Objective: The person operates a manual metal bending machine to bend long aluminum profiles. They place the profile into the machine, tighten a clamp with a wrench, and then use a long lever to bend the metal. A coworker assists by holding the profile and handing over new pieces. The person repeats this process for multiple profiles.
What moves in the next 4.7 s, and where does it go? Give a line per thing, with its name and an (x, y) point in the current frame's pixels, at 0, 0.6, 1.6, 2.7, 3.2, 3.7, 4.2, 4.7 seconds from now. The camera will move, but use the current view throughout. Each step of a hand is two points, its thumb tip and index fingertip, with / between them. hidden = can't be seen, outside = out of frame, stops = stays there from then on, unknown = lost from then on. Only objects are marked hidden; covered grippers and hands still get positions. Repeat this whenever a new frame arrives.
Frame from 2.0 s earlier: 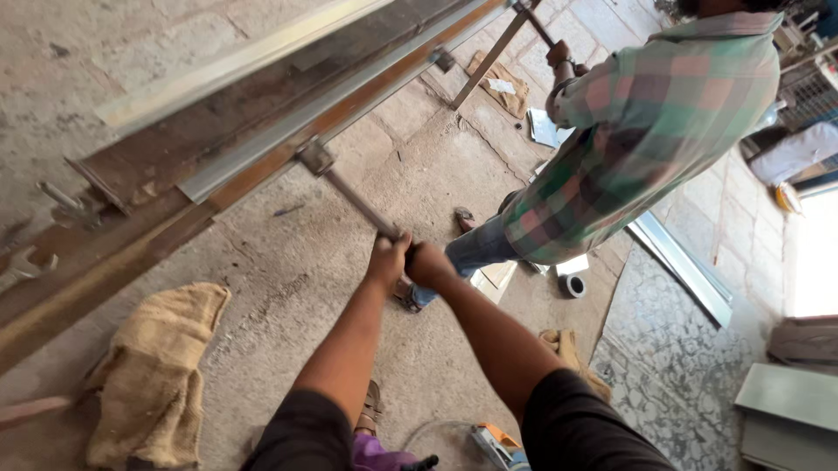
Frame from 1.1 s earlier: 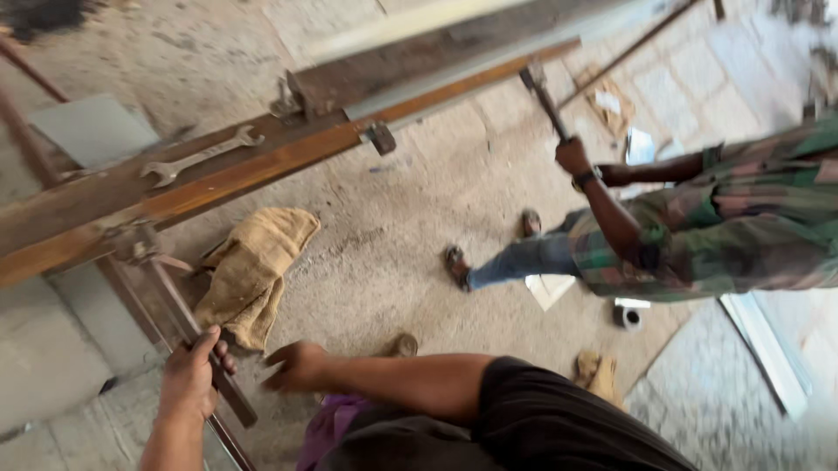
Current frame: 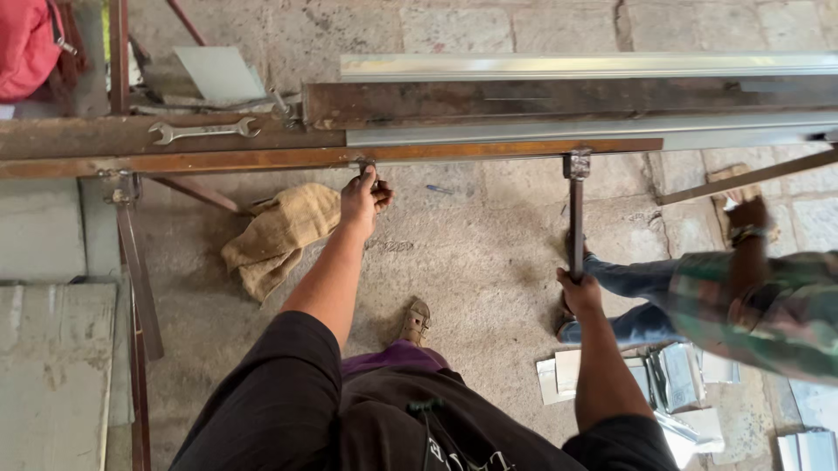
rusty bending bar with lever handles: (363, 156) (157, 183) outside outside stops
silver open-ended wrench: (203, 131) (203, 131) (203, 131) (203, 131) (191, 159) (198, 182) (169, 151) (142, 141)
steel clamp bolt with nut: (288, 113) (288, 113) (288, 113) (288, 113) (288, 113) (288, 113) (223, 149) (217, 142)
left hand: (371, 169)/(376, 182) (190, 193)/(200, 200) outside (143, 306)/(143, 305) (200, 178)/(201, 152) (195, 194)/(200, 189) (183, 154)/(190, 152) (166, 135)/(174, 140)
right hand: (555, 268)/(561, 282) (423, 306)/(426, 303) (184, 359)/(198, 337) (282, 235)/(304, 227) (375, 304)/(386, 292) (386, 255)/(391, 246) (353, 239)/(360, 230) (319, 229)/(324, 220)

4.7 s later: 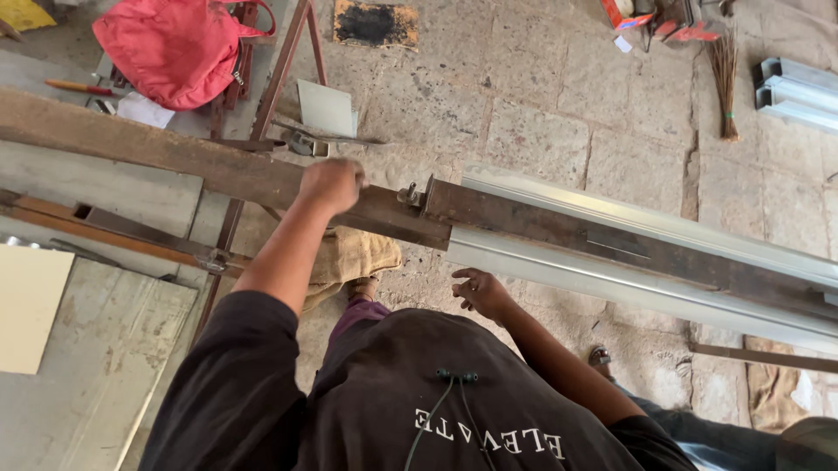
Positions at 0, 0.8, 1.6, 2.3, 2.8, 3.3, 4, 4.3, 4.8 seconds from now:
silver open-ended wrench: (351, 181) (369, 172) (375, 172) (388, 182) (456, 208) (461, 188) (454, 206) (370, 168) (457, 168)
steel clamp bolt with nut: (410, 196) (402, 195) (426, 200) (431, 204) (421, 188) (419, 207) (423, 212) (422, 215) (419, 220)
left hand: (362, 177)/(362, 180) (365, 159)/(359, 152) (325, 134)/(361, 133) (346, 159)/(363, 165) (509, 253)/(496, 217) (503, 246)/(488, 199) (272, 200)/(280, 207) (316, 184)/(326, 197) (354, 202)/(354, 196)
right hand: (455, 288)/(454, 278) (492, 314)/(492, 304) (473, 300)/(472, 288) (493, 324)/(489, 309) (496, 248)/(485, 237) (490, 167)/(483, 173) (482, 217)/(473, 217) (355, 198)/(361, 180) (477, 142)/(480, 145)

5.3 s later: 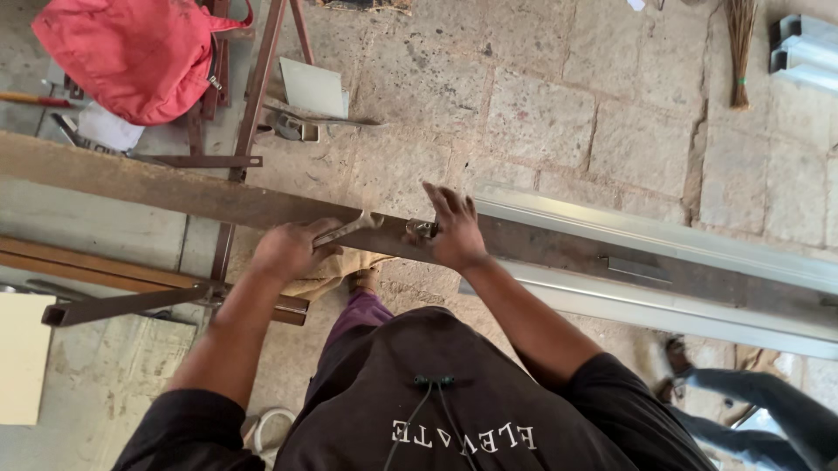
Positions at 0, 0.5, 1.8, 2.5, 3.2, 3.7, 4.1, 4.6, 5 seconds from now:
steel clamp bolt with nut: (418, 232) (417, 240) (413, 211) (428, 221) (434, 220) (431, 219) (424, 223) stops
left hand: (341, 249)/(333, 224) (389, 247)/(379, 200) (404, 171)/(403, 164) (436, 183)/(432, 176) (446, 188)/(436, 176) (440, 187)/(433, 174) (433, 191)/(428, 187) (433, 189)/(424, 186) (427, 189)/(416, 187)
right hand: (404, 237)/(429, 180) (438, 241)/(446, 186) (543, 269)/(544, 252) (534, 250)/(536, 238) (530, 243)/(529, 232) (535, 241)/(535, 231) stops

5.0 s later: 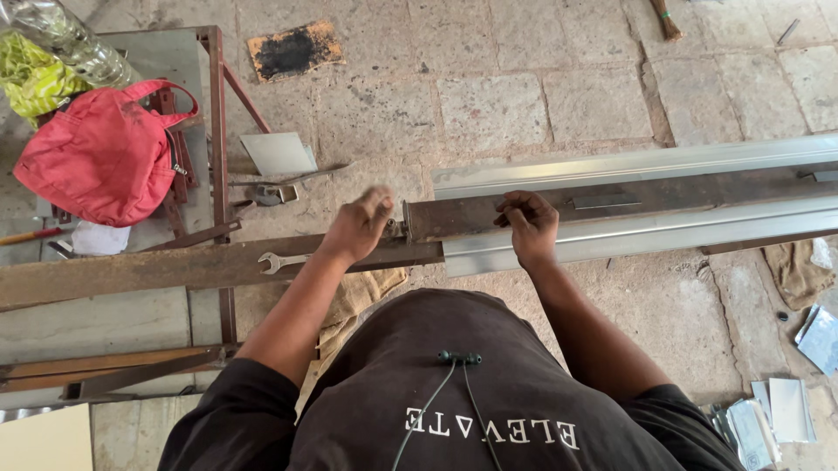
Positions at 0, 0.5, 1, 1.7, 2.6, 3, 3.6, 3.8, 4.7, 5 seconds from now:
long folded sheet-metal profile: (668, 199) (668, 199) (668, 199) (668, 199) (645, 218) (703, 229) (653, 238) (699, 265) (669, 348) (696, 420)
left hand: (385, 199)/(381, 203) (364, 202)/(363, 197) (315, 215)/(308, 225) (428, 250)/(435, 264) (453, 250)/(454, 252) (466, 263)/(459, 258) (460, 232)/(459, 225) (497, 263)/(498, 271) (521, 380)/(510, 351) (628, 407)/(605, 381)
right hand: (511, 208)/(506, 199) (528, 211)/(524, 203) (646, 228)/(644, 221) (650, 220)/(621, 231) (664, 224)/(649, 234) (710, 265)/(697, 280) (658, 275)/(629, 272) (702, 309)/(698, 305) (731, 375)/(713, 368) (688, 433)/(675, 427)

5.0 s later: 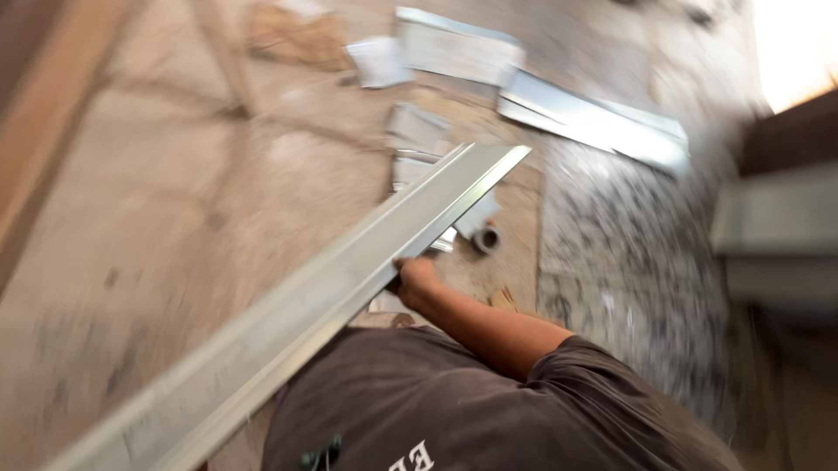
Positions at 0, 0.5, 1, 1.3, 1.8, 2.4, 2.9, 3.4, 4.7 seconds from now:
long folded sheet-metal profile: (308, 314) (501, 144) (679, 91) (679, 91) (679, 91) (679, 91) hidden hidden hidden
left hand: (224, 388)/(219, 362) (431, 189)/(421, 160) (479, 140)/(474, 141) (379, 221)/(368, 219) (300, 311)/(282, 300) (182, 363)/(159, 363) (33, 304)/(38, 302) outside outside
right hand: (396, 259)/(394, 258) (645, 186)/(628, 183) (654, 183)/(639, 177) (535, 303)/(525, 302) (461, 283)/(456, 279) (311, 215)/(306, 208) (250, 195)/(233, 185) (146, 85)/(147, 85) (149, 95)/(142, 100)

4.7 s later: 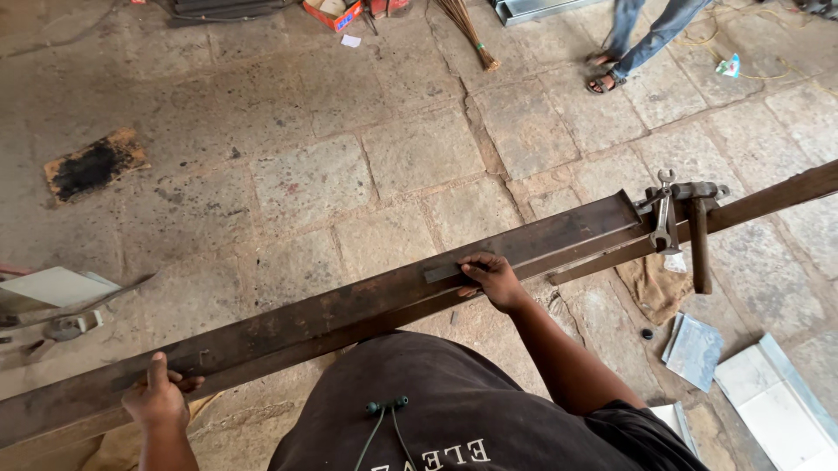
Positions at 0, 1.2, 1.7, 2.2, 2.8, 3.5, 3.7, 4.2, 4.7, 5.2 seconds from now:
long dark steel clamping beam: (327, 314) (321, 319) (324, 315) (315, 317) (302, 325) stops
left hand: (157, 353)/(171, 370) (169, 362)/(179, 367) (173, 340)/(180, 338) (155, 351)/(180, 352) (148, 364)/(172, 363) (144, 369)/(174, 369) (145, 367)/(174, 369) (146, 367)/(173, 367) (142, 366)/(175, 372) (144, 369)/(169, 368)
right hand: (466, 266)/(460, 264) (470, 259)/(466, 255) (481, 255)/(477, 248) (499, 245)/(501, 248) stops

